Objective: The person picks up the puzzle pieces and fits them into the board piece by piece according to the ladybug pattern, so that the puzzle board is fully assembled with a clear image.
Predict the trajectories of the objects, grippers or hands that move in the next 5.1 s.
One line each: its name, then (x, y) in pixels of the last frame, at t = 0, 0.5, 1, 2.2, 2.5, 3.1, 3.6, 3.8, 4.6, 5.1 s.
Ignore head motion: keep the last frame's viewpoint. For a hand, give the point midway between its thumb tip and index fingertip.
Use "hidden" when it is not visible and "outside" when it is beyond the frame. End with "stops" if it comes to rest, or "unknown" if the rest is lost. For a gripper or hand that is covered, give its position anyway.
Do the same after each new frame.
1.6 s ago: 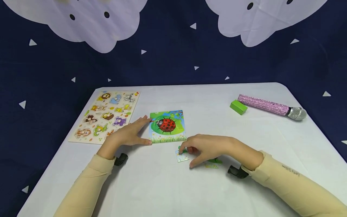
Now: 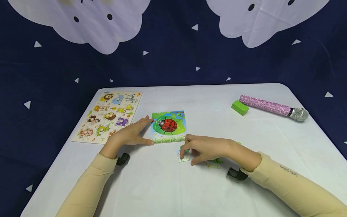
blue-green corner puzzle piece: (184, 155) (184, 155) (183, 156) (181, 156) (176, 147) (164, 134) stops
right hand: (188, 164) (186, 161) (185, 158) (182, 158) (177, 149) (166, 136) stops

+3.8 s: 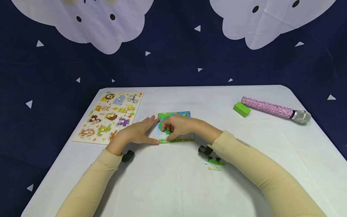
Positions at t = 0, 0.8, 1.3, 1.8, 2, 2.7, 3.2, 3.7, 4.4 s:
right hand: (165, 137) (165, 138) (166, 137) (175, 138) (184, 141) (208, 162) (211, 166) (214, 167) (216, 167)

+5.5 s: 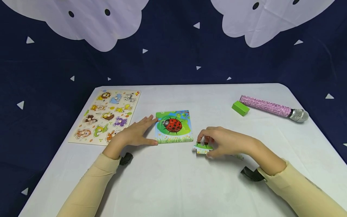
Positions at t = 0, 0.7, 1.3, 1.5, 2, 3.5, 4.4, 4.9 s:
puzzle piece with ladybug legs: (203, 148) (185, 135) (175, 135) stops
right hand: (204, 150) (185, 136) (177, 136) (175, 136) (174, 139) (174, 138) (203, 133) (223, 135)

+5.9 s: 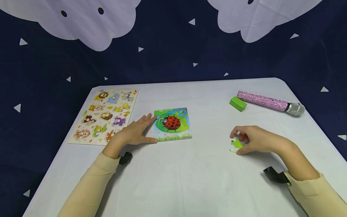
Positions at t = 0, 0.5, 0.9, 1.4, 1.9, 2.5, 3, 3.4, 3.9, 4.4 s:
lime green corner puzzle piece: (236, 145) (236, 146) (235, 145) (224, 138) (213, 137) (199, 131) (188, 130) (187, 131) (187, 132) hidden
right hand: (235, 147) (236, 149) (235, 149) (225, 142) (214, 140) (200, 134) (189, 132) stops

